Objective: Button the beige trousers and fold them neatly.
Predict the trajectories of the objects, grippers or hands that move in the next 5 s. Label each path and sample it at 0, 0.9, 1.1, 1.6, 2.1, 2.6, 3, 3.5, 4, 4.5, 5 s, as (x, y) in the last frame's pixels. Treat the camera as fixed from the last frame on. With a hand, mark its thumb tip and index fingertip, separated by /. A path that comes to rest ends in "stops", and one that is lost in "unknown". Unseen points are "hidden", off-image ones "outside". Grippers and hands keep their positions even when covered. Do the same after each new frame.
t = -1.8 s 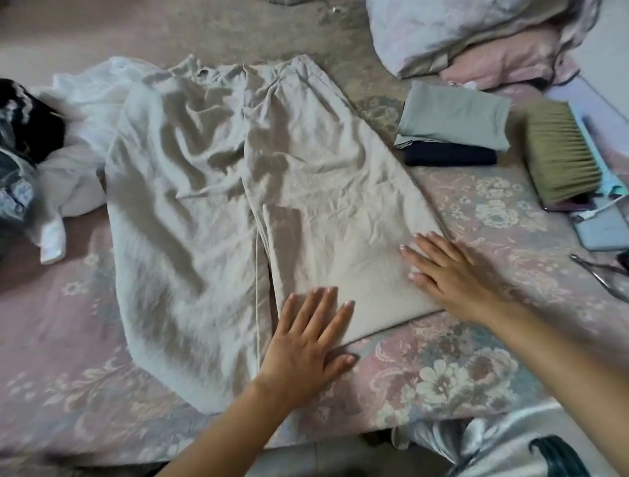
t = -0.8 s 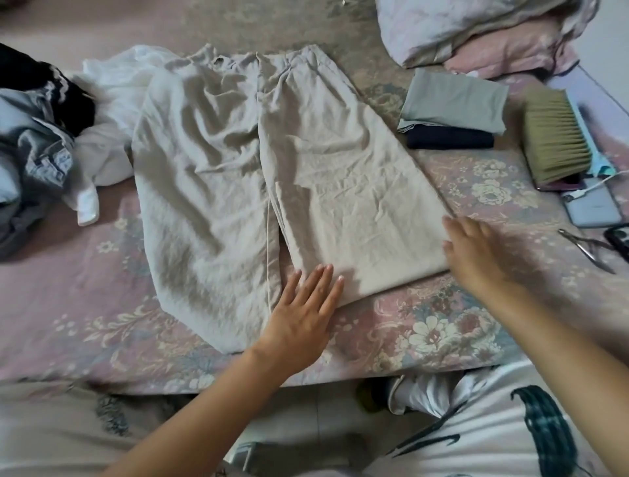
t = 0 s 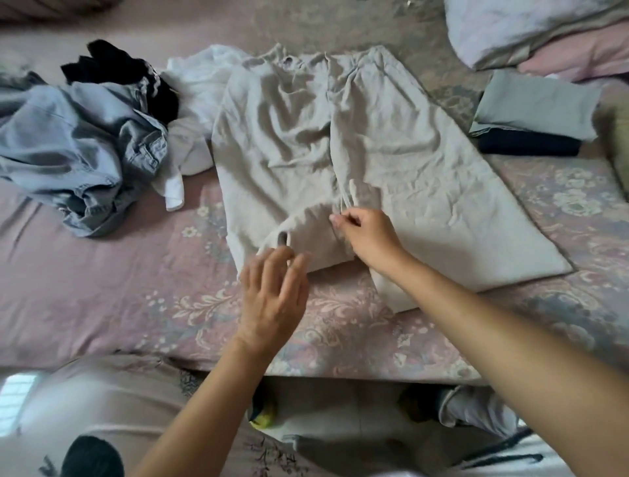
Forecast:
beige trousers: (349, 172) (339, 163) (339, 159) (342, 166) (343, 187) (344, 197) (342, 222) (288, 320) (272, 321) (282, 264) (322, 178)
left hand: (296, 262)/(300, 251) (300, 229)/(292, 219) (316, 227)/(298, 217) (264, 202)/(268, 199) (284, 279)/(279, 291) (322, 309)/(320, 289) (165, 379)/(182, 334) outside/(4, 402) outside (72, 356)/(57, 342) (199, 202)/(193, 207)
right hand: (331, 215)/(343, 236) (336, 208)/(326, 205) (342, 188)/(334, 187) (347, 230)/(349, 226) (360, 255)/(351, 268) (353, 260)/(353, 276) (410, 324)/(373, 301) (372, 466)/(337, 441) outside (322, 359)/(327, 381) (329, 209)/(340, 217)

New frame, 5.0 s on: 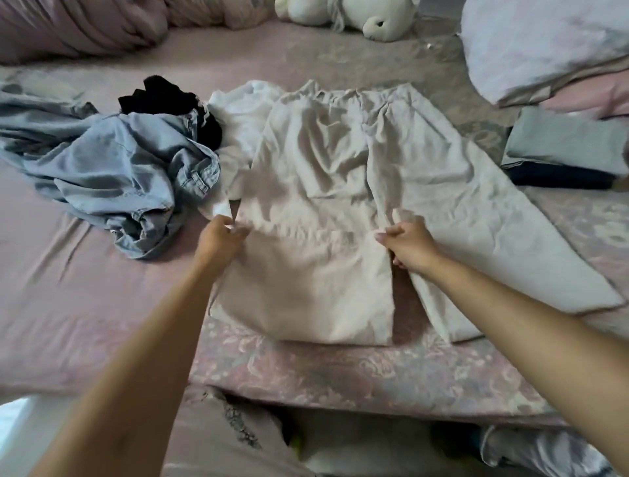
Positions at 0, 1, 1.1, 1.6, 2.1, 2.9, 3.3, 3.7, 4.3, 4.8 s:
beige trousers: (369, 207) (376, 206) (375, 207) (383, 211) (379, 213) (367, 210) (374, 209) (373, 205) (373, 208) (386, 211)
left hand: (247, 226)/(238, 232) (319, 291)/(314, 257) (316, 289)/(309, 253) (227, 304)/(275, 282) (242, 247)/(230, 243) (252, 230)/(240, 224) (241, 222)/(233, 224) (233, 203)/(231, 194) (295, 245)/(291, 216) (247, 262)/(235, 257)
right hand: (375, 236)/(384, 244) (335, 315)/(342, 287) (333, 326)/(340, 290) (384, 310)/(364, 298) (376, 264)/(369, 243) (375, 230)/(377, 222) (385, 223)/(379, 222) (395, 219)/(384, 213) (338, 262)/(352, 233) (366, 292)/(374, 261)

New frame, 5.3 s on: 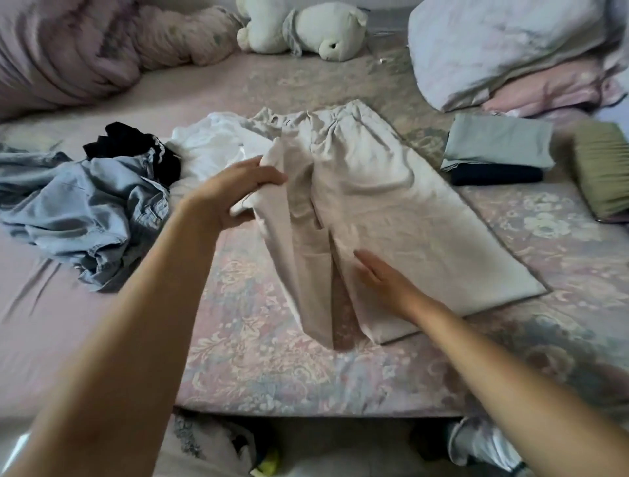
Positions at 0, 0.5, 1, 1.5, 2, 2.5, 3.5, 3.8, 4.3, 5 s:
beige trousers: (369, 221) (395, 212) (402, 224) (403, 230) (404, 225) (398, 223) (396, 216) stops
left hand: (297, 178)/(293, 173) (497, 252)/(494, 257) (382, 340)/(405, 303) (374, 334)/(386, 327) (371, 329)/(390, 321) (377, 289)/(380, 274) (338, 242)/(335, 237) (337, 215)/(352, 225) (347, 242)/(319, 219) (394, 326)/(402, 301)
right hand: (367, 261)/(364, 247) (515, 224)/(500, 246) (503, 237)/(508, 242) (528, 270)/(535, 278) (519, 266)/(529, 272) (400, 309)/(393, 265) (426, 168)/(440, 182) (409, 219)/(410, 232) (390, 337)/(371, 304) (523, 299)/(499, 267)

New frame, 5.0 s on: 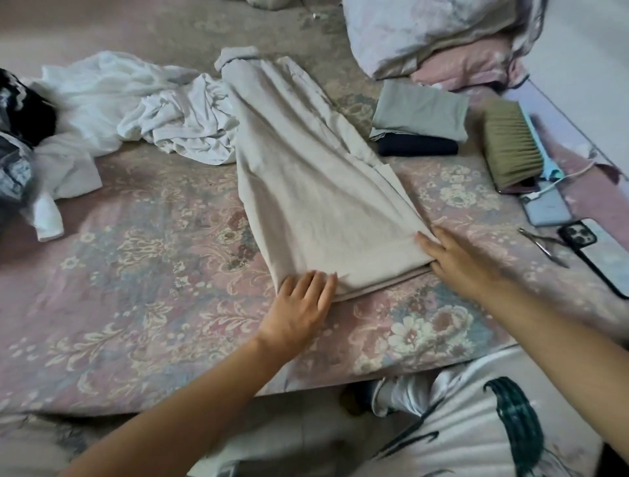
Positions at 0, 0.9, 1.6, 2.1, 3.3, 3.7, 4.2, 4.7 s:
beige trousers: (319, 187) (277, 220) (286, 227) (291, 212) (293, 151) (292, 172) (293, 210) (286, 215)
left hand: (318, 299)/(326, 273) (277, 330)/(271, 313) (326, 206)/(337, 204) (356, 201)/(369, 198) (311, 171)/(304, 145) (318, 182)/(307, 168) (307, 188)/(303, 164) (239, 357)/(253, 313)
right hand: (436, 264)/(418, 235) (374, 311)/(362, 302) (352, 218)/(355, 226) (370, 248)/(373, 257) (313, 64)/(316, 59) (318, 88)/(325, 86) (318, 185)/(325, 172) (340, 340)/(319, 302)

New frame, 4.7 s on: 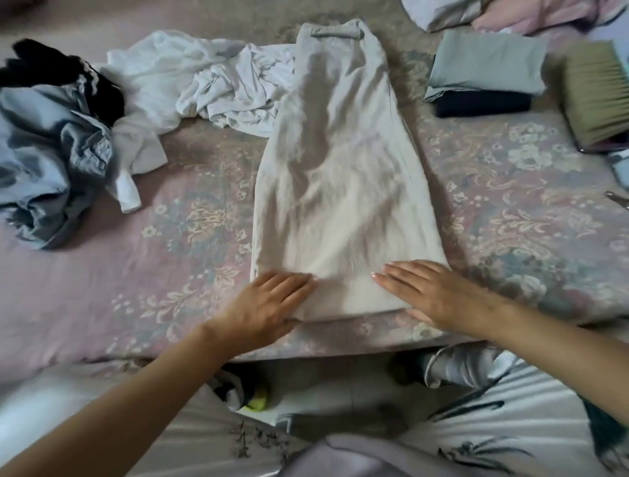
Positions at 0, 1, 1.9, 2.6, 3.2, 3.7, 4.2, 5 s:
beige trousers: (344, 182) (345, 118) hidden hidden hidden hidden outside (318, 78)
left hand: (302, 318)/(314, 277) (248, 209)/(250, 203) unknown
right hand: (398, 306)/(377, 269) (457, 214)/(459, 215) unknown

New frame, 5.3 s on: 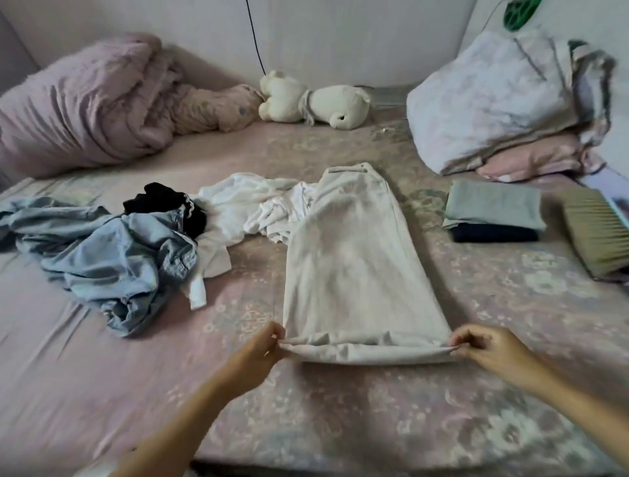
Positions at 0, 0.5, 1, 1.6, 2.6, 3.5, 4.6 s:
beige trousers: (359, 270) (363, 301) (360, 292) (359, 295) (352, 284) (355, 304) (359, 333)
left hand: (283, 351)/(286, 345) (309, 385)/(313, 370) (341, 344)/(334, 314) (305, 407)/(319, 391) (290, 314)/(287, 325) (286, 336)/(277, 344) (294, 426)/(309, 415)
right hand: (451, 362)/(447, 356) (435, 374)/(427, 363) (404, 331)/(404, 301) (456, 422)/(429, 382) (416, 309)/(417, 314) (444, 339)/(452, 343) (467, 418)/(445, 398)

